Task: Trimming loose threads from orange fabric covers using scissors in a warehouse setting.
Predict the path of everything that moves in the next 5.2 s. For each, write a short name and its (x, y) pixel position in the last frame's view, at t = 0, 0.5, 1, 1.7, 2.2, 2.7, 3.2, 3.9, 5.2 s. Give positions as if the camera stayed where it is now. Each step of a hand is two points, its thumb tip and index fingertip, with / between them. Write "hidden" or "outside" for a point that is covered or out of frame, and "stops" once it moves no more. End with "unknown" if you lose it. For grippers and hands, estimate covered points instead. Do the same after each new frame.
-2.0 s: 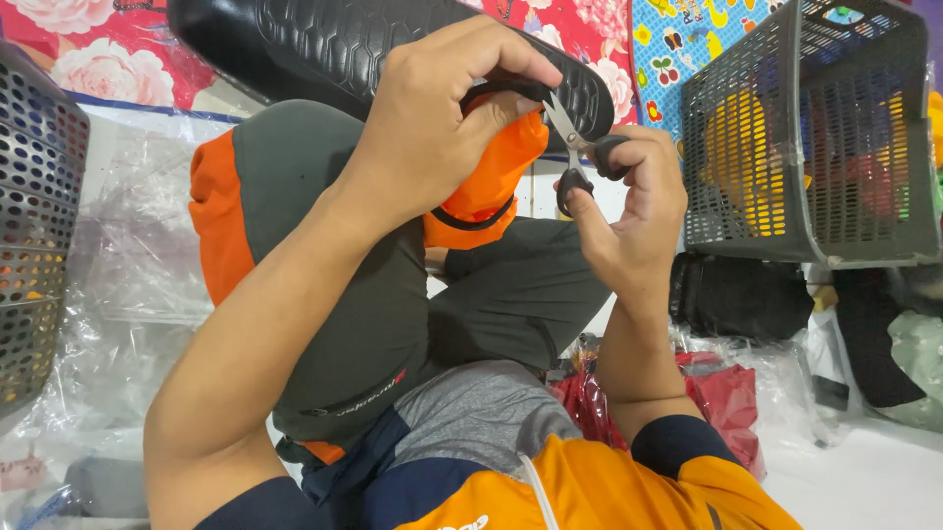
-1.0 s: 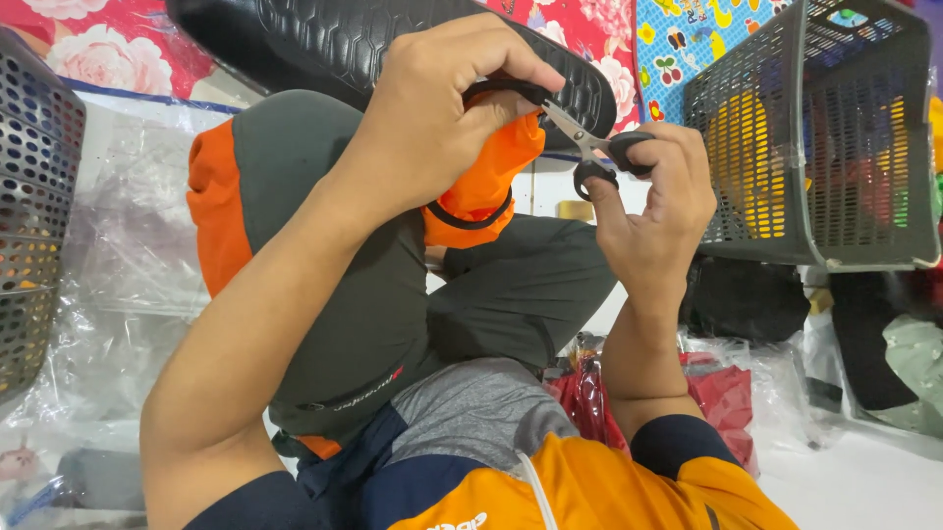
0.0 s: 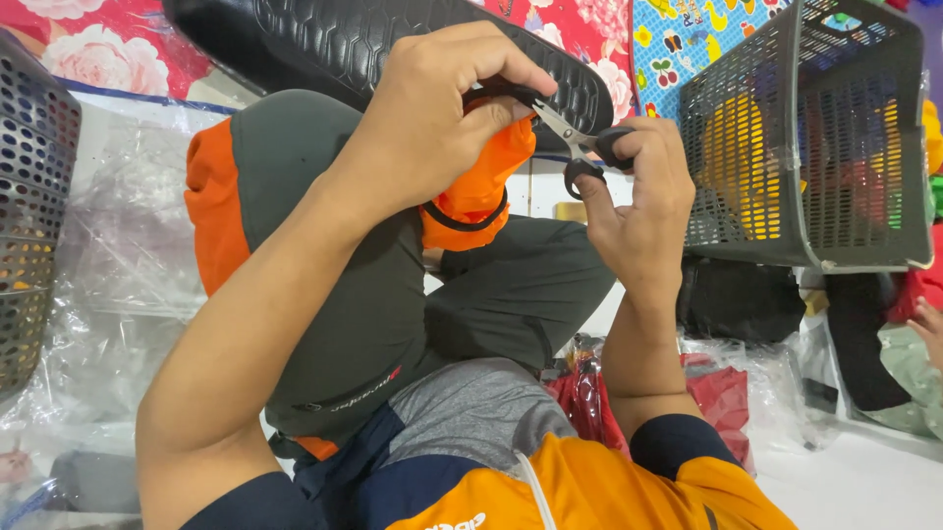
orange fabric cover with black trim: (479, 178) (483, 175) (489, 186) (429, 177) (459, 183) (495, 207) (535, 187) (524, 188) (519, 155)
small black-handled scissors: (573, 137) (607, 127) (587, 150) (564, 129) (570, 123) (586, 106) (586, 106) (586, 106) hidden
left hand: (523, 99)/(543, 92) (524, 97)/(546, 87) (497, 95)/(537, 102) (368, 106)/(349, 53) (413, 138)/(469, 61) (487, 146)/(577, 57) (525, 109)/(586, 86) (528, 119)/(564, 122) (498, 64)/(524, 20)
right hand: (587, 167)/(613, 163) (601, 158)/(620, 161) (560, 163)/(583, 161) (559, 126)/(563, 139) (567, 94)/(554, 76) (553, 187)/(549, 162) (634, 140)/(632, 144) (602, 152)/(609, 127) (549, 187)/(572, 192)

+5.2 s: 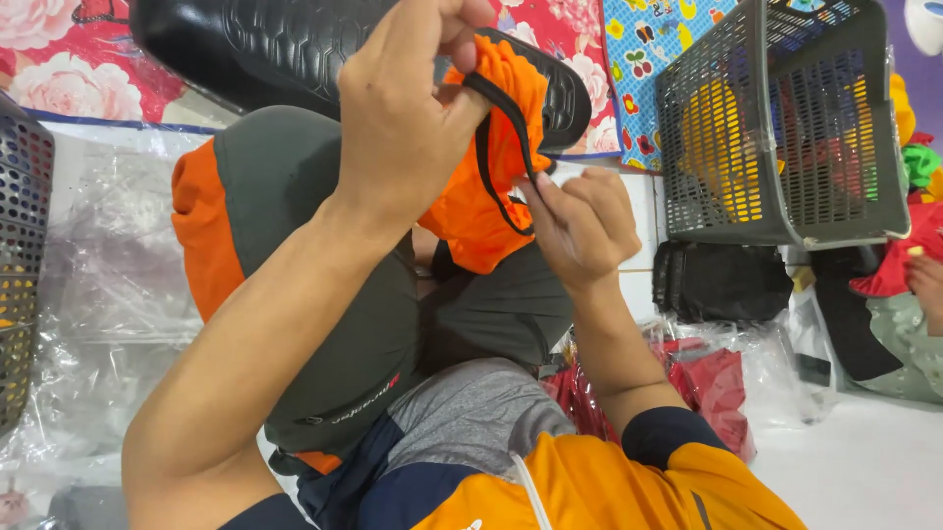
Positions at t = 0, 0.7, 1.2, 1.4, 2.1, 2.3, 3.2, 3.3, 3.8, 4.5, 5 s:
orange fabric cover with black trim: (489, 155) (487, 169) (532, 111) (550, 105) (540, 110) (500, 133) (530, 169) (529, 167) (594, 165) (531, 170) (516, 192)
left hand: (460, 66)/(480, 21) (504, 63)/(530, 78) (440, 44)/(487, 39) (432, 61)/(464, 67) (514, 96)/(504, 126) (523, 101)/(514, 132) (470, 145)/(540, 59) (465, 115)/(539, 71) (503, 111)/(507, 105) (490, 170)/(535, 92) (493, 164)/(533, 107)
right hand: (523, 185)/(546, 188) (505, 138)/(540, 141) (623, 97)/(647, 126) (654, 94)/(679, 122) (638, 123)/(676, 99) (571, 149)/(614, 120) (609, 122)/(665, 102) (605, 127)/(660, 100) (785, 119)/(783, 129) (607, 108)/(588, 103) (539, 155)/(534, 157)

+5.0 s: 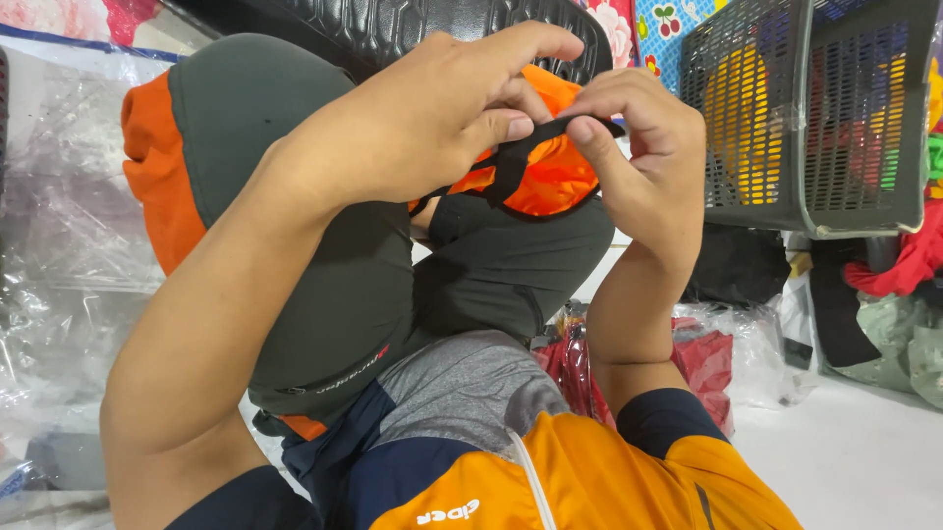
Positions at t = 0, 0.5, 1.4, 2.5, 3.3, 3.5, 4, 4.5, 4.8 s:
orange fabric cover with black trim: (542, 159) (550, 186) (521, 204) (521, 185) (465, 56) (486, 80) (506, 115) (490, 106) (491, 118)
small black-handled scissors: hidden hidden (565, 51) (565, 51) (561, 56) (552, 67) (596, 139) (547, 132) (545, 130)
left hand: (520, 124)/(575, 57) (546, 174)/(579, 89) (517, 157)/(570, 109) (526, 128)/(557, 86) (441, 89)/(461, 21) (457, 92)/(471, 21) (484, 105)/(488, 15) (468, 112)/(473, 42) (464, 116)/(474, 45)
right hand: (575, 116)/(566, 118) (595, 118)/(587, 134) (578, 106)/(557, 126) (599, 89)/(597, 95) (548, 65)/(562, 73) (551, 83)/(561, 92) (591, 161)/(607, 130) (555, 173)/(582, 143) (550, 170)/(578, 139)

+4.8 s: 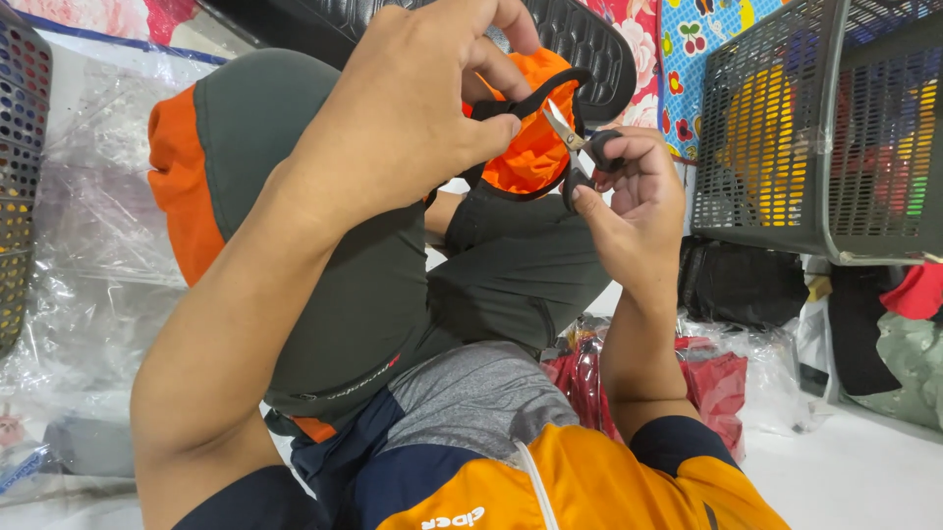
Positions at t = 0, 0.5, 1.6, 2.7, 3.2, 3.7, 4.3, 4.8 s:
orange fabric cover with black trim: (526, 130) (527, 131) (519, 115) (515, 112) (518, 112) (515, 112) (517, 106) (464, 88)
small black-handled scissors: (575, 143) (573, 140) (573, 133) (556, 133) (555, 135) (555, 130) (552, 132) (603, 106)
left hand: (499, 126)/(515, 58) (497, 134)/(521, 60) (488, 122)/(519, 46) (476, 114)/(510, 42) (479, 113)/(512, 42) (476, 108)/(508, 44) (477, 112)/(511, 47) (442, 40)/(409, 47)
right hand: (576, 182)/(606, 152) (581, 174)/(609, 146) (584, 158)/(616, 148) (567, 163)/(597, 155) (559, 165)/(591, 157) (562, 163)/(594, 154) (561, 154)/(591, 151) (600, 101)/(606, 102)

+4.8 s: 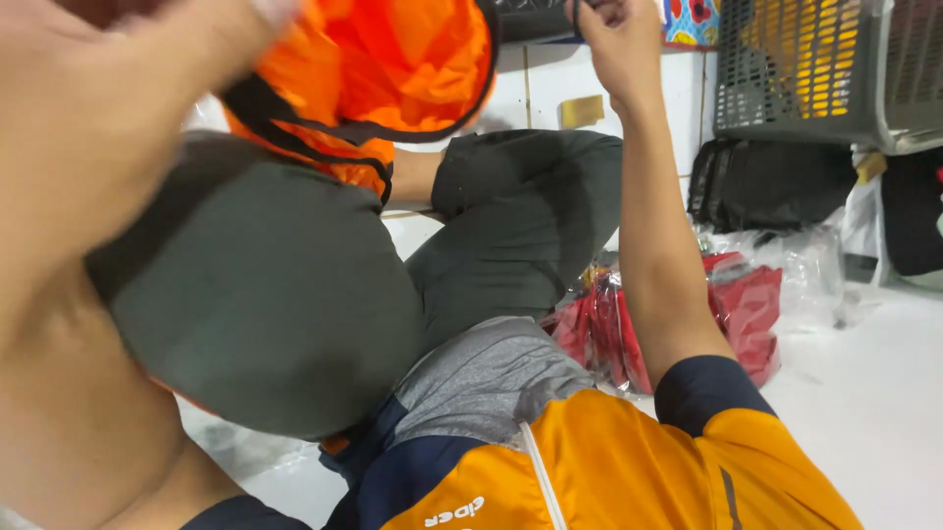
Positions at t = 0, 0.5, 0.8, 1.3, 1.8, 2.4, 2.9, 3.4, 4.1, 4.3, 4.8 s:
orange fabric cover with black trim: (368, 74) outside outside (526, 45) (459, 38) (390, 10) (425, 6) (391, 6) (420, 10) (420, 8) (425, 30)
small black-handled scissors: (584, 12) (526, 0) outside outside outside outside hidden hidden hidden hidden hidden
left hand: (322, 15)/(276, 40) (408, 3)/outside outside (495, 41)/outside (412, 24)/outside (393, 35)/outside (402, 45)/outside (405, 36)/outside (417, 46)/outside (414, 49)/outside (410, 69)/outside
right hand: (580, 6)/(586, 7) (519, 0)/(537, 12) outside (629, 25)/(629, 13) (477, 111)/(482, 101) (436, 112)/(462, 66) (444, 115)/(443, 109) (479, 94)/(492, 83) (464, 78)/(470, 88) (490, 73)/(498, 72) (462, 82)/(476, 86)

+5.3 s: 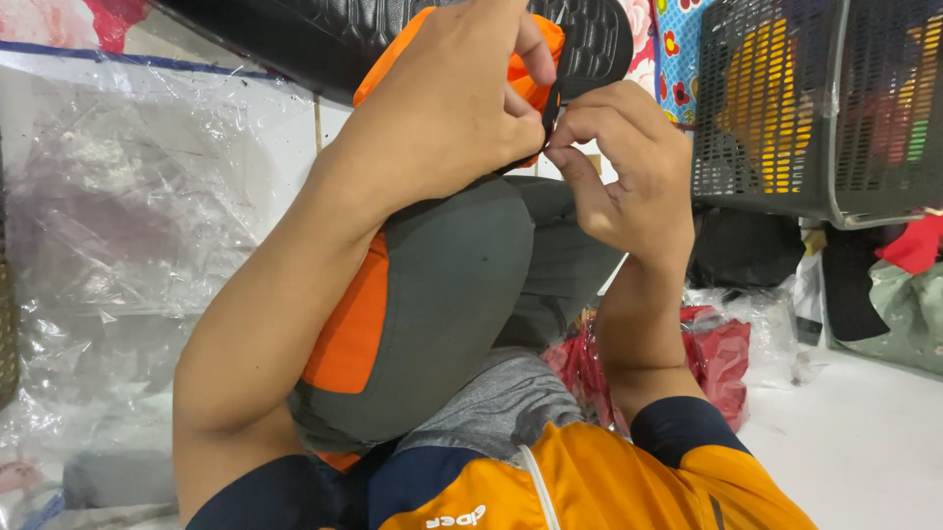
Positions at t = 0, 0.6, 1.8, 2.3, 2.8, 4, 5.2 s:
orange fabric cover with black trim: (525, 81) (523, 80) (520, 78) (517, 68) (518, 54) (495, 39) (531, 111)
small black-handled scissors: hidden hidden hidden hidden hidden (560, 44) (611, 149)
left hand: (509, 116)/(534, 59) (507, 119)/(532, 79) (509, 116)/(531, 72) (494, 111)/(532, 57) (520, 92)/(587, 61) (555, 85)/(571, 13) (553, 107)/(583, 79)
right hand: (562, 131)/(561, 148) (558, 125)/(567, 136) (549, 132)/(557, 131) (567, 144)/(577, 141) (522, 140)/(552, 121) (546, 67)/(555, 69) (589, 201)/(638, 174)

